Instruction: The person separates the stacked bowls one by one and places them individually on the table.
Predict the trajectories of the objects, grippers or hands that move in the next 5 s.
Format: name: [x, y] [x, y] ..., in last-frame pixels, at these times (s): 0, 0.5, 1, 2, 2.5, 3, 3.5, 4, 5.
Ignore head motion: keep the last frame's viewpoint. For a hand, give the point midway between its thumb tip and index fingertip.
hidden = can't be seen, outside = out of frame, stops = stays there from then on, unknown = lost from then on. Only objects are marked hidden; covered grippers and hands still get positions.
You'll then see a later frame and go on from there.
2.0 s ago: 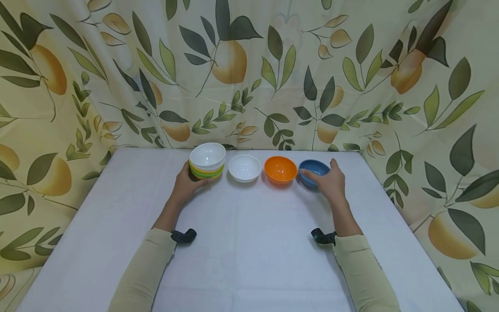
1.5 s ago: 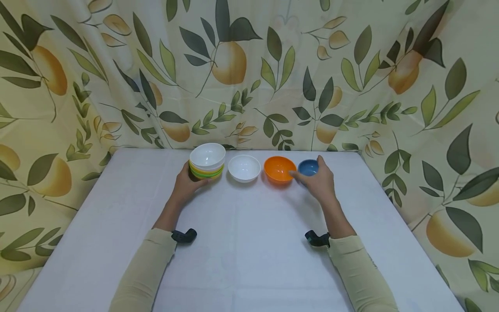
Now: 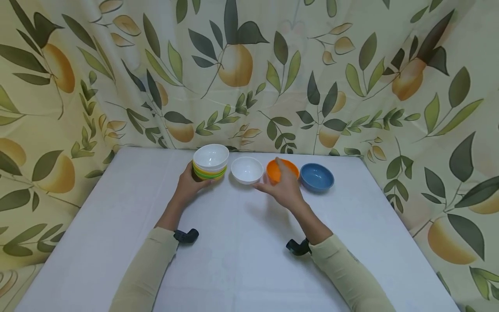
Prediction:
right hand: [274, 169] [256, 166] [244, 161] [224, 154] [222, 158] [222, 157] [221, 154] stops

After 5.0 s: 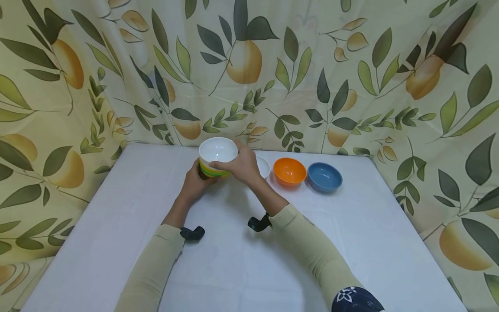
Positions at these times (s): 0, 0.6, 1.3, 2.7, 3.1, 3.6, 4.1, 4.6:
white bowl: [218, 152] [220, 156] [223, 162] [233, 177] [236, 180] [237, 183] [237, 186] [237, 189]
right hand: [230, 151] [231, 156] [234, 162] [242, 177] [246, 181] [248, 184] [249, 186] [248, 189]

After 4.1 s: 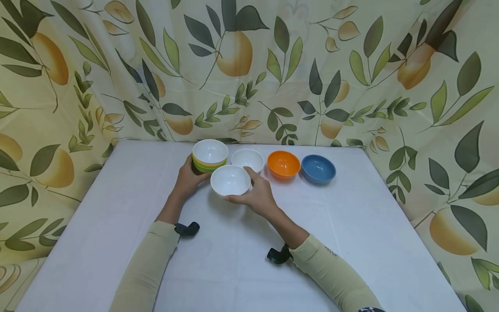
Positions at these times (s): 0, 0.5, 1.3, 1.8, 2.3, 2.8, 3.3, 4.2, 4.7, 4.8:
right hand: [243, 181] [242, 184] [240, 188] [241, 190] [242, 190] [243, 190] [243, 190] [247, 193] [250, 191] [252, 190]

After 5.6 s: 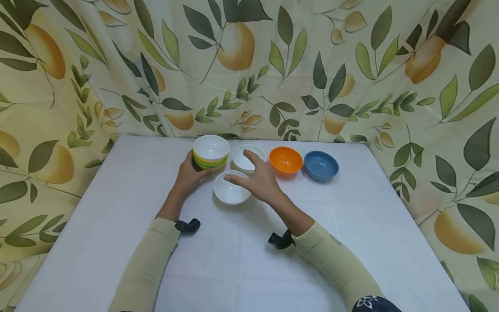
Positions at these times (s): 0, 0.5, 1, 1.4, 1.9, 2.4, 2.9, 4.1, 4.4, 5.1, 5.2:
white bowl: [211, 148] [211, 148] [210, 148] [210, 148] [210, 148] [210, 145] [212, 141] [240, 156] [245, 162] [262, 174] [265, 175]
right hand: [244, 163] [230, 145] [226, 147] [223, 152] [222, 154] [220, 149] [222, 144] [249, 158] [254, 166] [271, 177] [273, 178]

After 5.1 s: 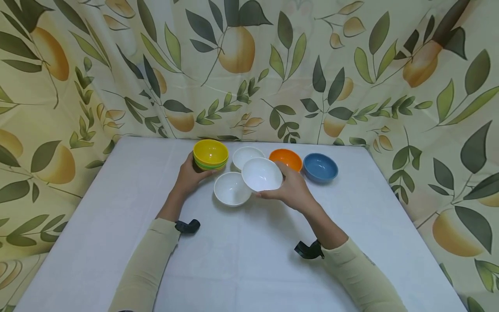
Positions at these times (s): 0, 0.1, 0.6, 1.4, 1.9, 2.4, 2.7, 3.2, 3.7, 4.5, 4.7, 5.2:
white bowl: [262, 175] [265, 176] [276, 180] [275, 184] [273, 186] [273, 188] [272, 189] [273, 189] stops
right hand: [270, 179] [273, 180] [284, 182] [284, 185] [282, 187] [283, 189] [283, 190] [283, 191] [283, 191] [284, 190] stops

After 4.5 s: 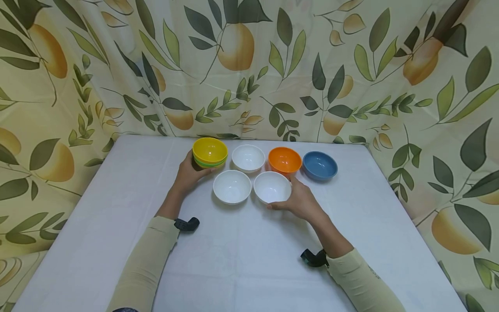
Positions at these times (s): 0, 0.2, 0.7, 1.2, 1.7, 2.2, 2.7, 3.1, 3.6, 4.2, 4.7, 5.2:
right hand: [284, 189] [284, 188] [286, 187] [283, 183] [272, 171] [245, 152] [220, 148] [213, 155] [219, 158] [219, 158] [219, 155] [222, 151]

